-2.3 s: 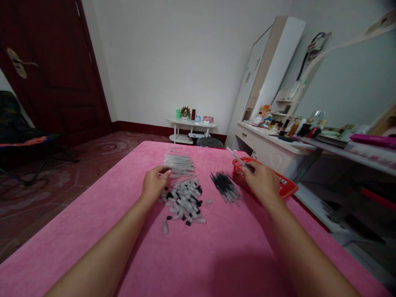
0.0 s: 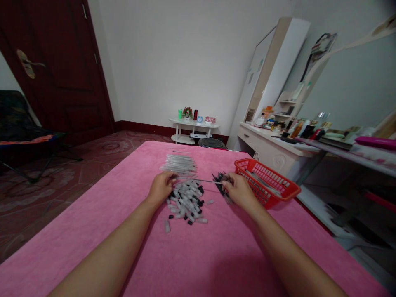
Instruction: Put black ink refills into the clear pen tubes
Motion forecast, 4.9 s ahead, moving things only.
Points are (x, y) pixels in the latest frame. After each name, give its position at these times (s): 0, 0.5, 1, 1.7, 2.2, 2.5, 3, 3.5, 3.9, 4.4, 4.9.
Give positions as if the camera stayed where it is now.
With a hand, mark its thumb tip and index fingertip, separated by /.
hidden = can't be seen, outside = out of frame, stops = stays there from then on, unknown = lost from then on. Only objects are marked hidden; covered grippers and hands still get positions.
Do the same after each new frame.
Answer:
clear pen tube: (179, 178) (181, 180) (180, 179) (187, 185) (189, 185) (190, 185) (191, 186) stops
left hand: (173, 180)/(179, 177) (175, 182)/(182, 179) (181, 180)/(184, 177) (189, 186)/(194, 184) (190, 187)/(195, 185) (190, 188)/(195, 186) stops
right hand: (224, 183)/(223, 185) (221, 183)/(218, 183) (205, 200)/(202, 199) (207, 190)/(205, 191) (209, 190)/(208, 188) (209, 190)/(207, 188) (209, 191)/(208, 190) (208, 189)/(209, 192) (209, 188)/(210, 195) stops

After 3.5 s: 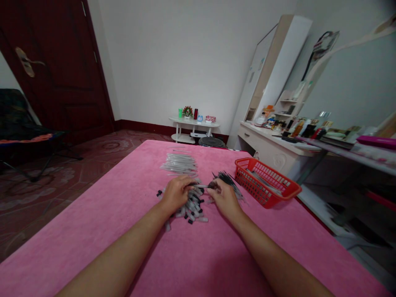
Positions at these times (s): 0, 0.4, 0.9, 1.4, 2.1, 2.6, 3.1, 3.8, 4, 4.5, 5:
clear pen tube: (192, 186) (193, 187) (193, 187) (192, 187) (174, 169) (183, 176) (186, 177) (188, 177) (189, 177) (192, 180) (192, 181)
clear pen cap: (211, 201) (211, 201) (211, 201) (211, 201) (212, 201) (211, 190) (209, 190) (210, 188) (209, 187) (211, 188) (210, 192)
left hand: (192, 187)/(198, 186) (191, 186)/(198, 186) (191, 188)/(199, 187) (191, 187)/(198, 186) (181, 171)/(177, 168) (189, 173)/(185, 169) (191, 174)/(185, 170) (191, 173)/(185, 171) (193, 174)/(187, 172) (196, 176)/(190, 174) (199, 178)/(190, 176)
right hand: (208, 188)/(209, 191) (210, 187)/(210, 194) (208, 188)/(210, 193) (209, 188)/(210, 195) (214, 202)/(212, 199) (211, 190)/(209, 189) (209, 189)/(208, 189) (211, 187)/(209, 187) (210, 187)/(209, 187) (211, 187)/(211, 189) (208, 192)/(212, 196)

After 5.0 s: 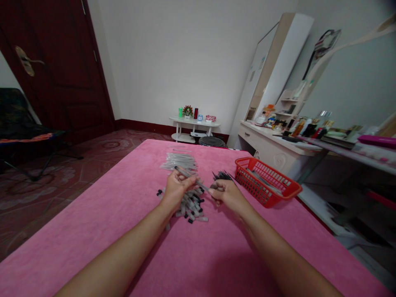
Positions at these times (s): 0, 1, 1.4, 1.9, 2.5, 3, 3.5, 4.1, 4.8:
clear pen tube: (192, 181) (253, 172) hidden hidden hidden hidden hidden hidden hidden
clear pen tube: hidden (183, 176) (183, 180) (183, 179) (184, 179) (184, 179) (184, 179) (193, 179) (185, 176)
black ink refill: hidden hidden (219, 185) (217, 182) (206, 178) (205, 178) (209, 176) (206, 180) hidden
left hand: (199, 178)/(190, 175) (175, 181)/(181, 176) (171, 183)/(177, 180) (172, 179)/(175, 179) (172, 172)/(177, 170) (172, 174)/(178, 171) (172, 175)/(179, 172) (182, 179)/(191, 176) (181, 178)/(187, 174)
right hand: (208, 191)/(212, 196) (245, 173)/(244, 172) (220, 194)/(224, 193) (223, 190)/(224, 191) (218, 186)/(212, 182) (220, 185)/(214, 182) (225, 180)/(219, 178) (218, 181)/(215, 175) (209, 195)/(207, 195)

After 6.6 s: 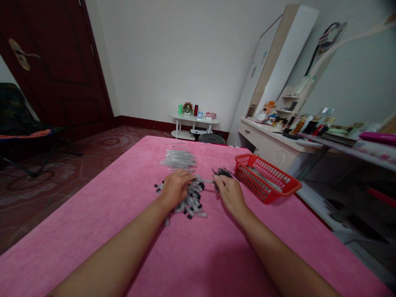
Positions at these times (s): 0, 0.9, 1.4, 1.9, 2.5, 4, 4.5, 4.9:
clear pen tube: (198, 181) (198, 181) (197, 181) (192, 178) (181, 167) (180, 170) (185, 172) (188, 175)
clear pen cap: hidden hidden hidden hidden (202, 197) (205, 191) stops
left hand: (189, 181)/(197, 179) (189, 182)/(197, 179) (189, 182)/(197, 179) (186, 179)/(194, 176) (190, 172)/(187, 168) (188, 172)/(184, 170) (193, 174)/(189, 171) (196, 176)/(191, 173)
right hand: (215, 177)/(215, 187) (214, 180)/(214, 188) (212, 181)/(214, 188) (211, 181)/(209, 192) (202, 201)/(198, 196) (204, 192)/(203, 189) stops

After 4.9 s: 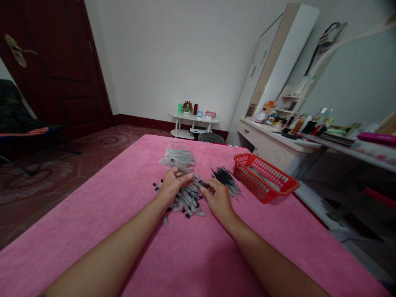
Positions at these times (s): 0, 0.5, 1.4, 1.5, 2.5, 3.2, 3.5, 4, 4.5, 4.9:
clear pen tube: (186, 174) (190, 177) (259, 159) (259, 169) hidden hidden hidden hidden hidden hidden
clear pen tube: hidden hidden (171, 167) (170, 167) (180, 175) (182, 173) (183, 173) (192, 179) (170, 157) (179, 167)
black ink refill: hidden hidden hidden hidden (218, 179) (213, 175) (214, 176) (207, 180) hidden hidden
left hand: (194, 175)/(189, 172) (199, 177)/(192, 175) (168, 166)/(168, 165) (165, 167)/(165, 167) (178, 179)/(182, 176) (177, 177)/(181, 174) (177, 178)/(182, 175) (187, 181)/(190, 179) (171, 164)/(172, 161) (178, 170)/(180, 165)
right hand: (203, 189)/(199, 187) (207, 188)/(204, 188) (262, 164)/(265, 166) (265, 168)/(269, 170) (222, 188)/(223, 189) (226, 179)/(222, 177) (225, 179)/(221, 178) (217, 182)/(213, 182) (210, 186)/(209, 184) (211, 193)/(207, 192)

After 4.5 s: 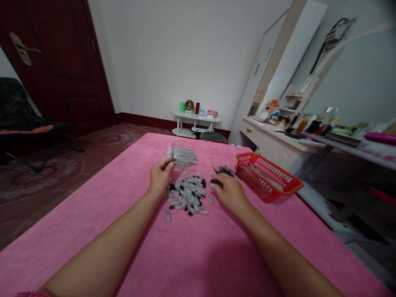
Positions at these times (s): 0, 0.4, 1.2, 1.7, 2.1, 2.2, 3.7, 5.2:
clear pen tube: (173, 155) (182, 166) (174, 158) (177, 159) (178, 159) (178, 159) (195, 174) (200, 177)
left hand: (174, 163)/(175, 159) (181, 168)/(183, 164) (182, 166)/(179, 161) (187, 170)/(174, 149) (188, 171)/(175, 149) (188, 171)/(173, 149) (187, 179)/(198, 173) (189, 181)/(198, 177)
right hand: (213, 185)/(212, 183) (214, 191)/(210, 191) (213, 190)/(209, 186) (203, 198)/(206, 191) (206, 195)/(207, 189) (205, 196)/(206, 191) (217, 178)/(216, 175) (216, 180)/(213, 177)

